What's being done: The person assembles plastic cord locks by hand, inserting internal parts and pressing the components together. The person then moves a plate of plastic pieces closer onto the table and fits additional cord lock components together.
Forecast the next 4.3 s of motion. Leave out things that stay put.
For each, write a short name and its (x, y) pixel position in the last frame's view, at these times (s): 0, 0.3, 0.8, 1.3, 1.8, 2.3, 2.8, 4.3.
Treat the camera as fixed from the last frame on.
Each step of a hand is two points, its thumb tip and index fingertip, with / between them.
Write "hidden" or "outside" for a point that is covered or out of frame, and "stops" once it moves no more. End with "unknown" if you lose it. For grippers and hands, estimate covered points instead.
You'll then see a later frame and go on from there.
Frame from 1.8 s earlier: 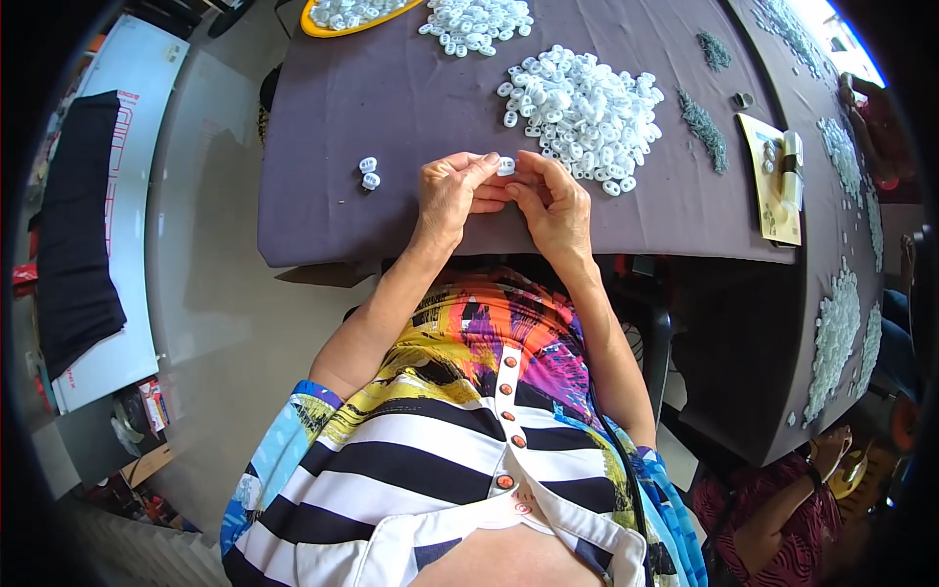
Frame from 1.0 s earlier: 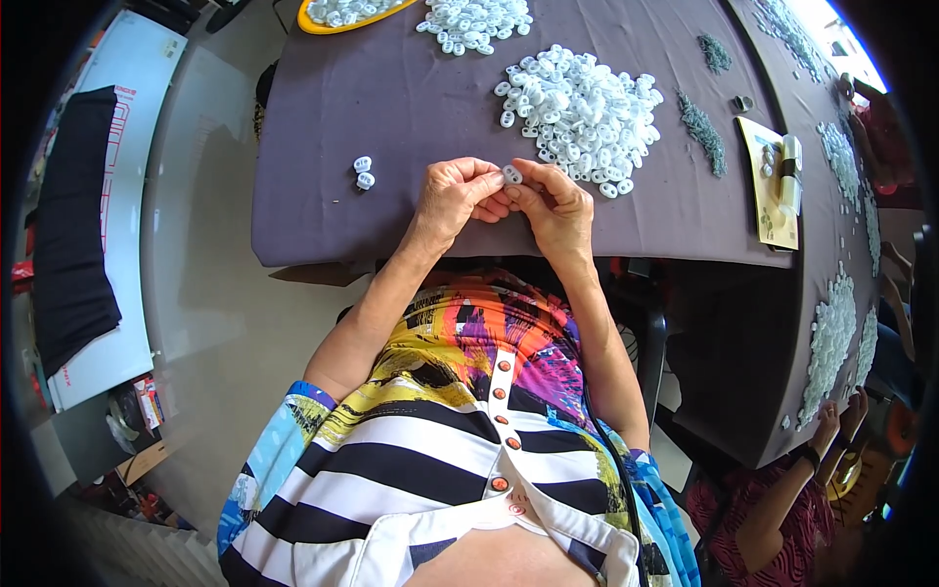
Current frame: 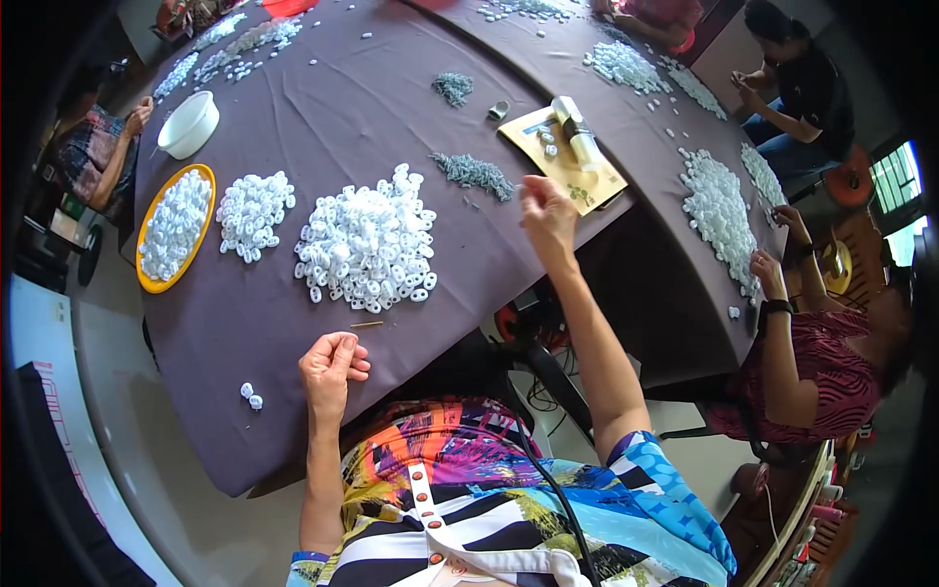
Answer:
white plastic cord lock: (525, 191) (565, 162) (558, 161) hidden hidden hidden hidden hidden
left hand: (349, 336)/(357, 338) (351, 337)/(359, 339) (351, 340)/(359, 341) (368, 335)/(375, 337) (326, 327)/(334, 326) (339, 291)/(336, 286) (348, 298)/(339, 299) (337, 340)/(345, 340)
right hand: (524, 186)/(522, 182) (572, 158)/(572, 153) (474, 240)/(472, 233) (389, 280)/(375, 274) (373, 318)/(368, 314) (372, 326)/(368, 323) (373, 333)/(368, 328) (359, 336)/(351, 335)

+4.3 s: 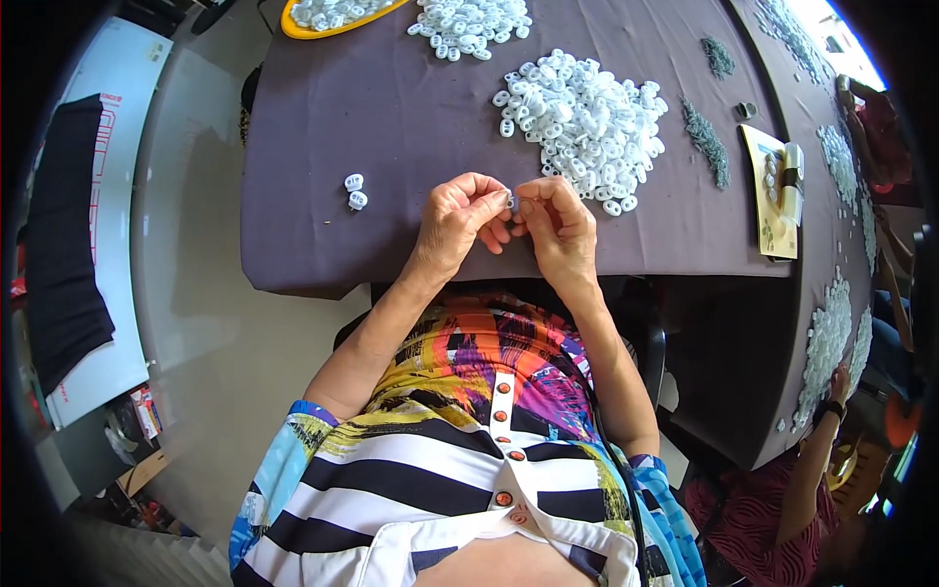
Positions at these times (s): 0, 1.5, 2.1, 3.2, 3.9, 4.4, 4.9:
white cord lock plunger: (511, 203) hidden (513, 208) hidden (504, 197) (487, 177) (482, 176)
left hand: (503, 191)/(507, 196) (518, 197)/(517, 201) (511, 194)/(516, 196) (509, 192)/(516, 197) (500, 186)/(505, 192) (476, 166)/(483, 175) (470, 169)/(478, 173)
right hand: (526, 202)/(520, 195) (528, 204)/(524, 191) (525, 203)/(520, 179) (531, 197)/(525, 191) (521, 186)/(518, 181) (518, 134)/(503, 121) (509, 162)/(502, 140)

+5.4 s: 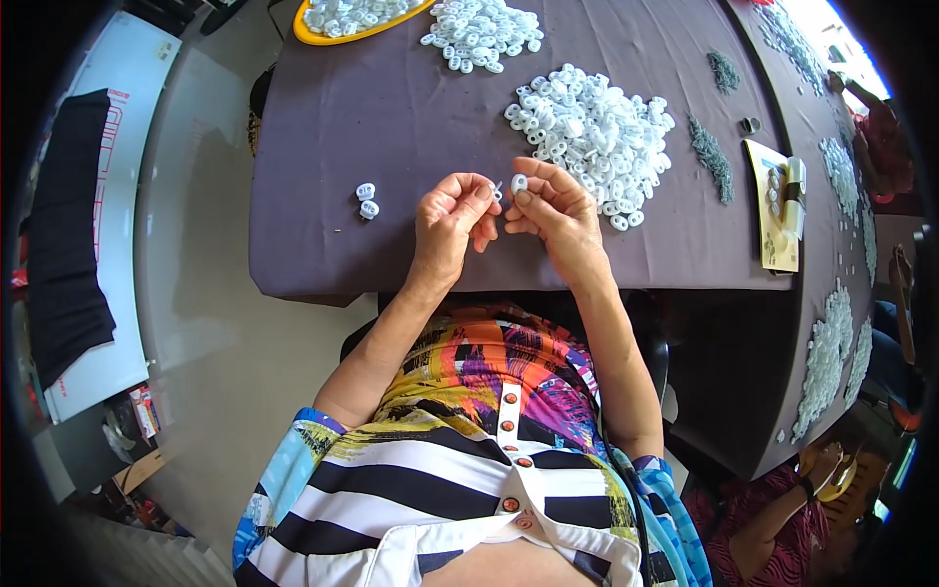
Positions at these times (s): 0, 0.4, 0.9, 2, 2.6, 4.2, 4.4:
white cord lock housing: (519, 183) (512, 188) (523, 185) (508, 188) (504, 195) stops
right hand: (520, 189)/(515, 162) (513, 193)/(506, 173) (525, 187)/(514, 173) (508, 199)/(502, 173) (495, 209)/(493, 170) (494, 211)/(492, 180) (494, 211)/(494, 181)

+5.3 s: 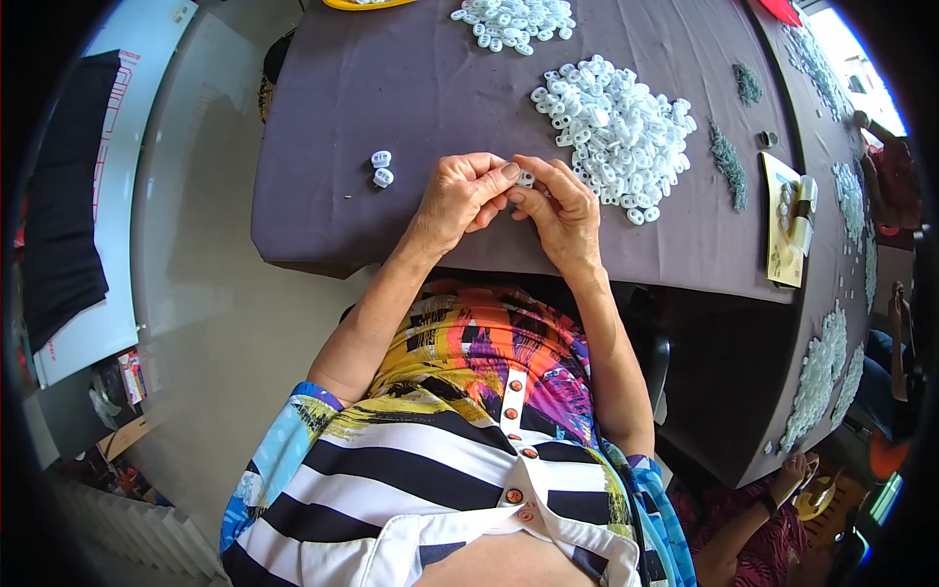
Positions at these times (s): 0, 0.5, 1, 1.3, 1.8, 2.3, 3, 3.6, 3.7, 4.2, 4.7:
white plastic cord lock: (381, 158) (381, 158) (381, 158) (381, 158) (381, 158) (381, 158) (381, 158) (380, 155) (384, 155) (397, 159) (455, 179)
white cord lock housing: (525, 179) (520, 180) (519, 182) (522, 184) (522, 179) (514, 175) (460, 182) (468, 178) (468, 177) (468, 178) (477, 185)
left hand: (514, 167)/(521, 183) (512, 167)/(518, 185) (507, 169)/(517, 188) (510, 170)/(519, 190) (511, 165)/(517, 183) (504, 163)/(513, 179) (368, 155)/(367, 146) (384, 150)/(385, 149) (383, 149)/(387, 147) (391, 152)/(398, 146) (447, 170)/(452, 169)
right hand: (513, 191)/(516, 161) (515, 191)/(515, 167) (511, 191)/(514, 171) (516, 190)/(516, 170) (517, 190)/(516, 166) (513, 189)/(511, 160) (466, 183)/(459, 168) (472, 180)/(469, 165) (472, 180)/(470, 163) (474, 182)/(470, 162) (457, 199)/(461, 161)

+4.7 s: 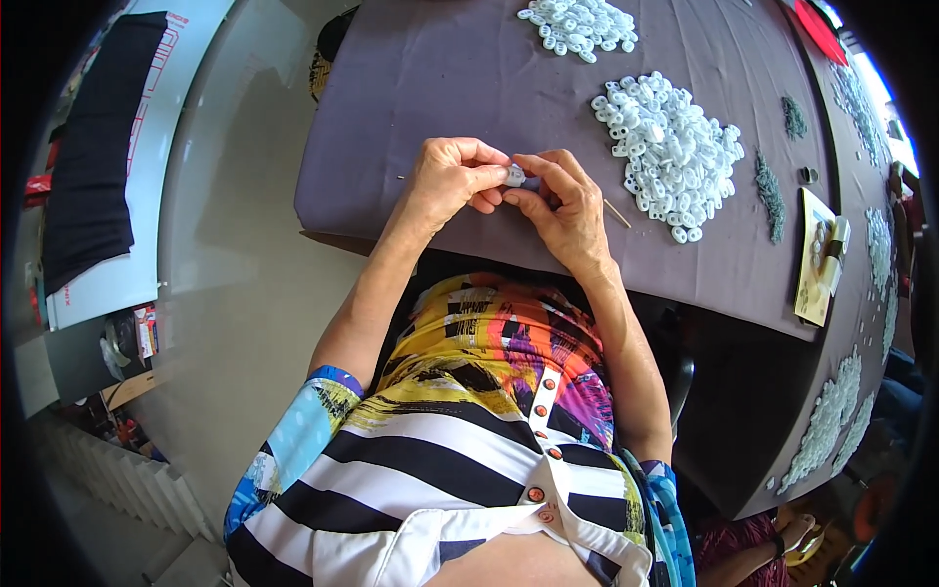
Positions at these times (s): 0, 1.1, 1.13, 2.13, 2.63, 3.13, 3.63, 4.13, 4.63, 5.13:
white plastic cord lock: (514, 175) (510, 176) (510, 176) (497, 168) (426, 159) (429, 159) (438, 174) (430, 156) stops
white cord lock housing: (531, 183) (529, 180) (529, 180) (517, 173) (518, 174) (516, 171) (489, 167) (462, 164) stops
left hand: (504, 165)/(509, 164) (503, 156)/(506, 160) (502, 155)/(504, 158) (491, 153)/(493, 151) (420, 145)/(420, 145) (422, 145)/(422, 146) (434, 166)/(434, 156) (555, 175)/(556, 171) (621, 184)/(625, 174) (615, 179)/(613, 177)
right hand: (511, 194)/(519, 157) (519, 192)/(521, 164) (518, 193)/(521, 165) (519, 190)/(524, 166) (548, 188)/(550, 181) (530, 180)/(537, 171) (482, 181)/(482, 170) (653, 221)/(655, 215) (647, 241)/(650, 233) (755, 216)/(757, 215)

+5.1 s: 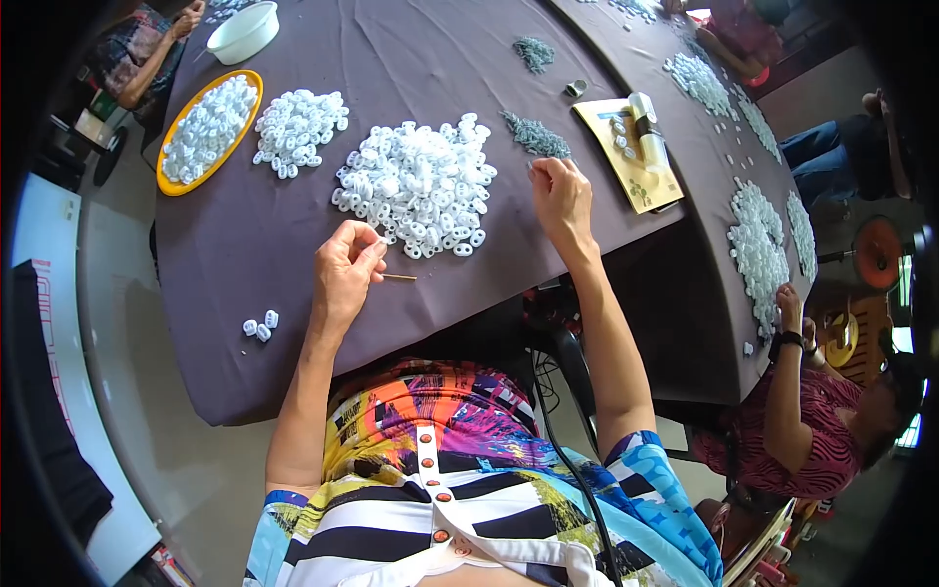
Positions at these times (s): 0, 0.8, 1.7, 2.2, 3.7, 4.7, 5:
white cord lock plunger: (384, 241) (365, 285) (369, 294) (364, 289) (357, 272) stops
small metal spring: hidden (373, 264) (365, 284) (363, 280) hidden hidden hidden
left hand: (386, 245)/(382, 245) (357, 281)/(352, 273) (362, 286)/(357, 274) (358, 282)/(357, 275) (352, 273)/(361, 274) (357, 274)/(362, 280) (351, 275)/(357, 281)
right hand: (536, 169)/(539, 166) (376, 267)/(366, 264) (369, 280)/(365, 283) (368, 278)/(365, 277) (365, 266)/(360, 265) stops

